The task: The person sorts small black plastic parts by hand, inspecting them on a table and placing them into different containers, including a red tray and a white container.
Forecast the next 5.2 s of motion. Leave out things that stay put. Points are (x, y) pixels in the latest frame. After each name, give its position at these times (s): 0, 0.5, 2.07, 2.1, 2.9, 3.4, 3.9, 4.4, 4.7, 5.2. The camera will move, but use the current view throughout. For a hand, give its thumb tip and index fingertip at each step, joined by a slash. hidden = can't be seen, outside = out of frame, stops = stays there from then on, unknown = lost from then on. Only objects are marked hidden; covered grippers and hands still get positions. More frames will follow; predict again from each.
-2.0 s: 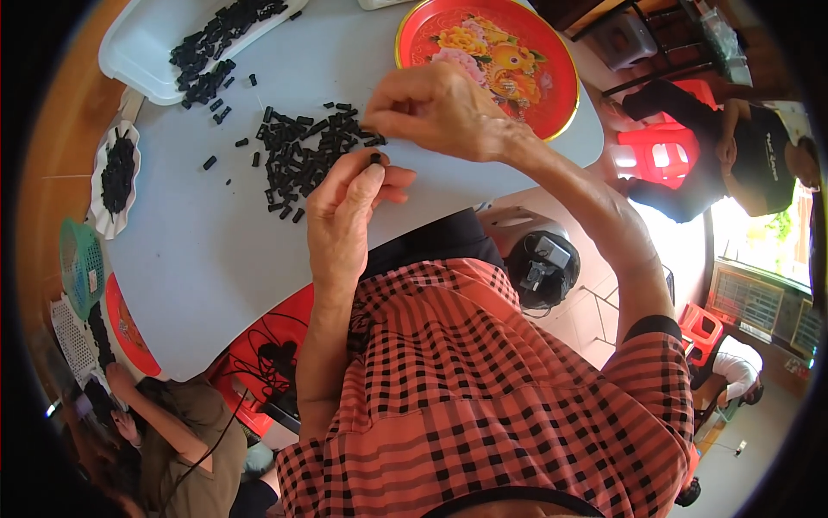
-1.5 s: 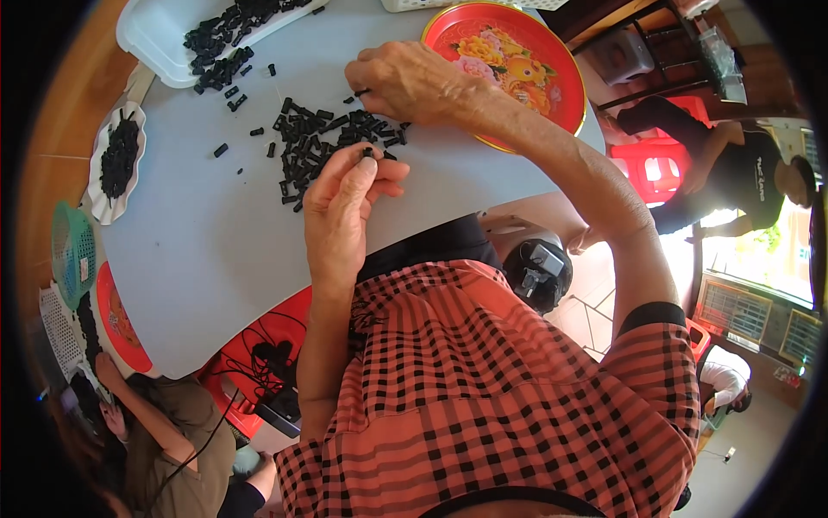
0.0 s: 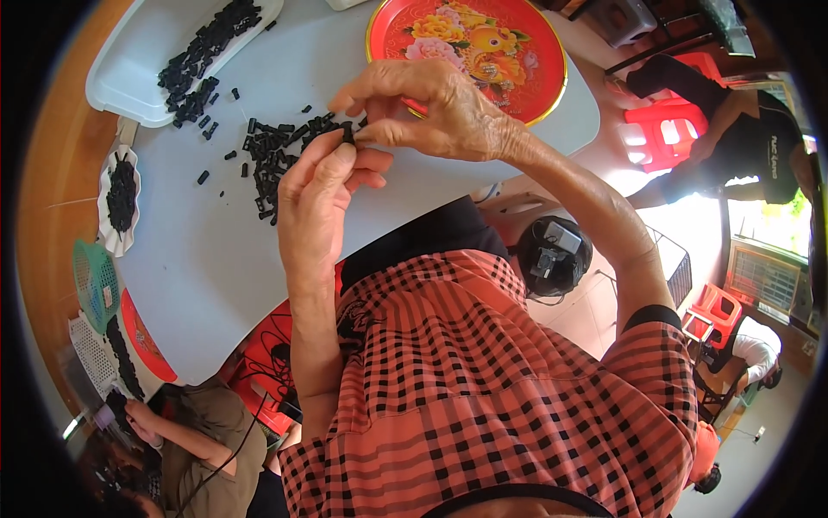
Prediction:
small black plastic part: hidden hidden (250, 159) (250, 158) (352, 126) (354, 134) (323, 155) (312, 160) (315, 154) (353, 139)
left hand: (344, 146)/(365, 137) (331, 141)/(356, 124) (245, 172)/(257, 148) (242, 169)/(255, 143) (359, 131)/(367, 121) (368, 138)/(376, 133) (333, 159)/(332, 148) (320, 166)/(328, 151) (317, 158)/(333, 145) (350, 149)/(372, 139)
right hand: (366, 138)/(348, 116) (357, 157)/(335, 127) (252, 142)/(247, 126) (257, 147)/(252, 129) (425, 91)/(425, 90) (371, 124)/(361, 117) (287, 97)/(282, 92) (260, 92)/(258, 85) (299, 114)/(292, 113) (352, 119)/(343, 118)

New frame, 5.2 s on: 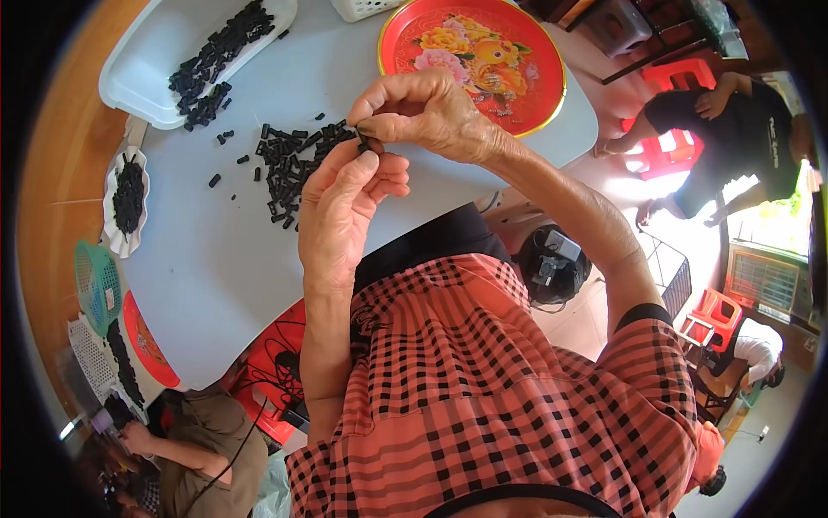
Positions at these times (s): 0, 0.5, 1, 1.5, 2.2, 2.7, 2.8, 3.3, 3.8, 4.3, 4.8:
small black plastic part: hidden hidden hidden hidden hidden hidden hidden hidden (338, 142) (387, 141) (391, 142)
left hand: (362, 155)/(382, 146) (365, 154)/(389, 153) (372, 157)/(394, 155) (351, 155)/(373, 147) (341, 145)/(363, 137) (321, 161)/(354, 151) (326, 164)/(356, 154) (312, 170)/(325, 155) (339, 146)/(346, 136) (385, 147)/(400, 143) (394, 149)/(404, 143)
right hand: (364, 126)/(355, 126) (376, 130)/(368, 130) (380, 139)/(377, 136) (379, 178)/(346, 131) (369, 160)/(354, 139) outside (287, 43)/(272, 24) (280, 126)/(271, 117) (377, 126)/(372, 118) (469, 90)/(463, 81) (478, 63)/(467, 58)

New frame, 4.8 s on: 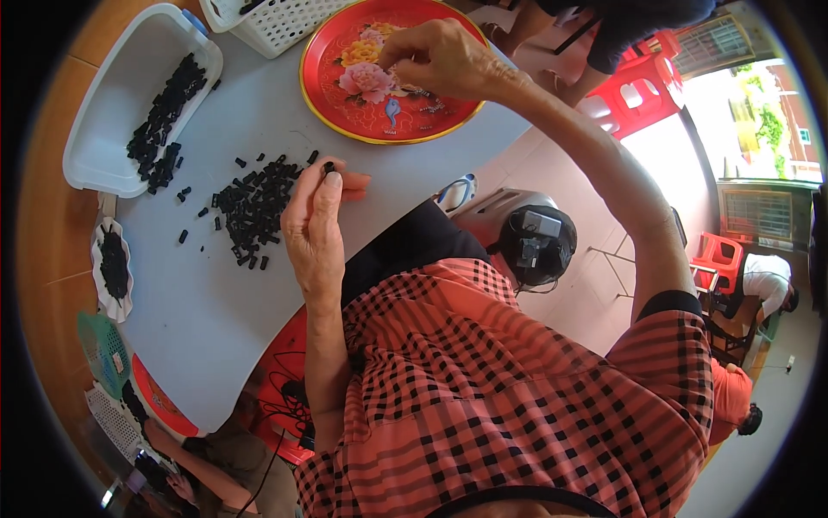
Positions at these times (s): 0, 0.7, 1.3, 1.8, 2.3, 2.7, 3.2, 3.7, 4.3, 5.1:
small black plastic part: (329, 167) (331, 168) (327, 168) (324, 170) (288, 199) (268, 202) (264, 219) (257, 241) (278, 218) (287, 213)
left hand: (331, 173)/(343, 164) (331, 173)/(346, 165) (325, 174)/(342, 166) (319, 174)/(341, 163) (282, 208)/(302, 193) (264, 212)/(282, 194) (263, 226)/(278, 209) (256, 248)/(268, 230) (274, 227)/(289, 209) (274, 222)/(300, 216)
right hand: (401, 66)/(390, 63) (401, 78)/(399, 75) (359, 107)/(361, 107) (332, 162)/(321, 159) (248, 155)/(241, 149) (249, 156)/(245, 155) (278, 160)/(269, 158) (316, 188)/(302, 181) (294, 195)/(280, 190) (285, 194)/(272, 198)

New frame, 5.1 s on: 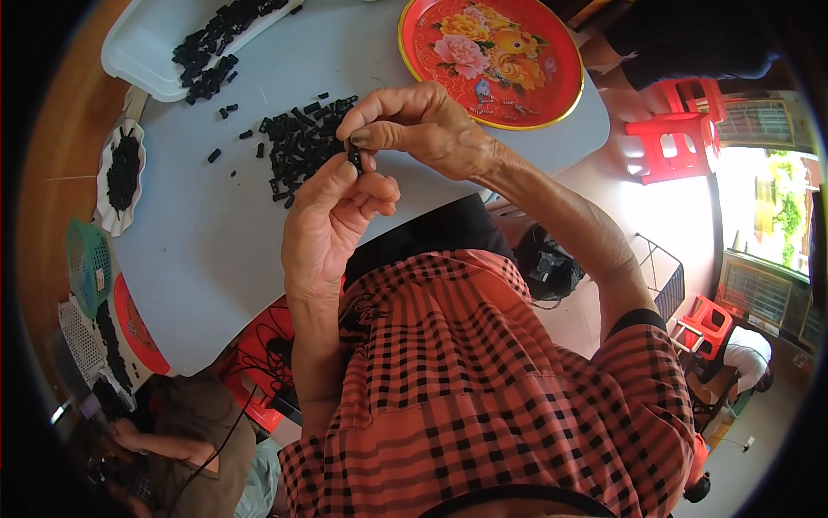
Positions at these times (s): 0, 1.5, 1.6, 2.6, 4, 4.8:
small black plastic part: (353, 157) outside outside hidden hidden hidden
left hand: (336, 162)/(365, 164) (327, 129)/(371, 119) (335, 125)/(380, 115) (369, 166)/(400, 160) (350, 133)/(344, 137) (349, 139)/(373, 134)
right hand: (360, 136)/(342, 135) outside outside (265, 77)/(242, 72) (342, 136)/(343, 124) (418, 23)/(428, 21)

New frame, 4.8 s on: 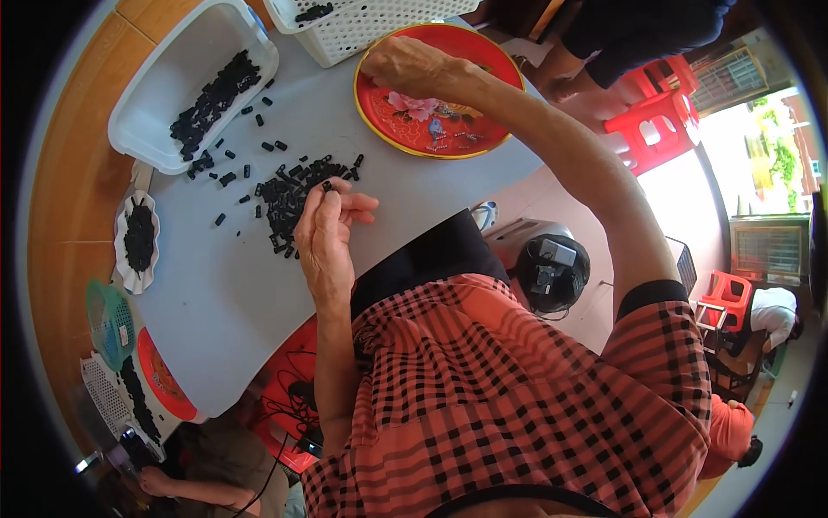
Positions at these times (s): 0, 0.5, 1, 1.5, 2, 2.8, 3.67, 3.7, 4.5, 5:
small black plastic part: (327, 186) (335, 171) (337, 182) (311, 198) (314, 202) (311, 203) (330, 190) (332, 190) (342, 186) (338, 186)
left hand: (327, 192)/(348, 185) (333, 178)/(356, 176) (334, 186)/(356, 188) (307, 205)/(332, 201) (312, 211)/(333, 207) (310, 210)/(331, 204) (321, 196)/(348, 199) (322, 196)/(349, 199) (331, 191)/(358, 202) (334, 195)/(358, 190)
right hand: (375, 77)/(383, 74) (350, 139)/(340, 134) (337, 170)/(334, 172) (293, 130)/(284, 126) (274, 148)/(270, 148) (285, 168)/(285, 165) (327, 175)/(318, 176) (329, 174)/(320, 175) (345, 175)/(335, 173) (359, 205)/(323, 164)

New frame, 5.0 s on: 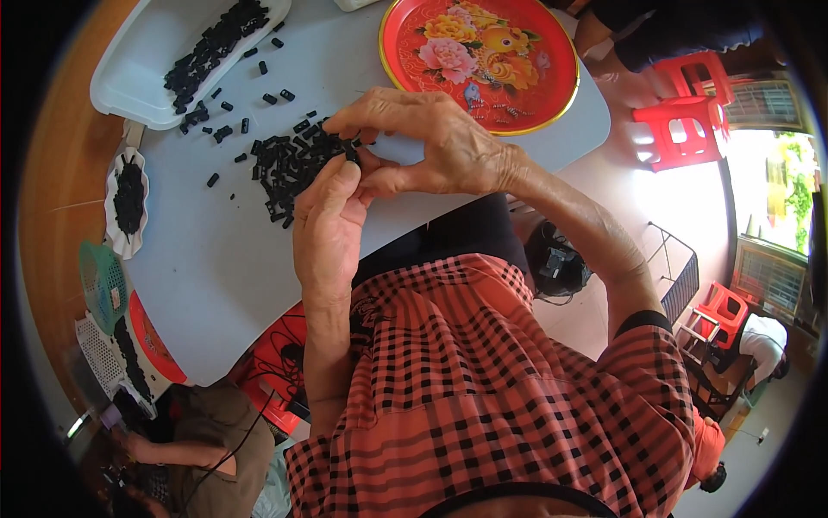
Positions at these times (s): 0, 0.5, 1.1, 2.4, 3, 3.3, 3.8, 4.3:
small black plastic part: (287, 96) (287, 96) (287, 96) (287, 96) (306, 125) (316, 139) (332, 145) (326, 149)
left hand: (344, 163)/(374, 159) (345, 152)/(369, 142) (346, 138)/(370, 123) (311, 164)/(343, 148) (307, 151)/(303, 136) (315, 148)/(322, 133) (335, 154)/(346, 137) (330, 158)/(341, 141)
right hand: (374, 176)/(335, 126) (375, 168)/(355, 132) (373, 149)/(357, 124) (284, 61)/(280, 39) (299, 126)/(300, 122) (350, 116)/(343, 113) (384, 120)/(383, 116) (421, 68)/(418, 59)

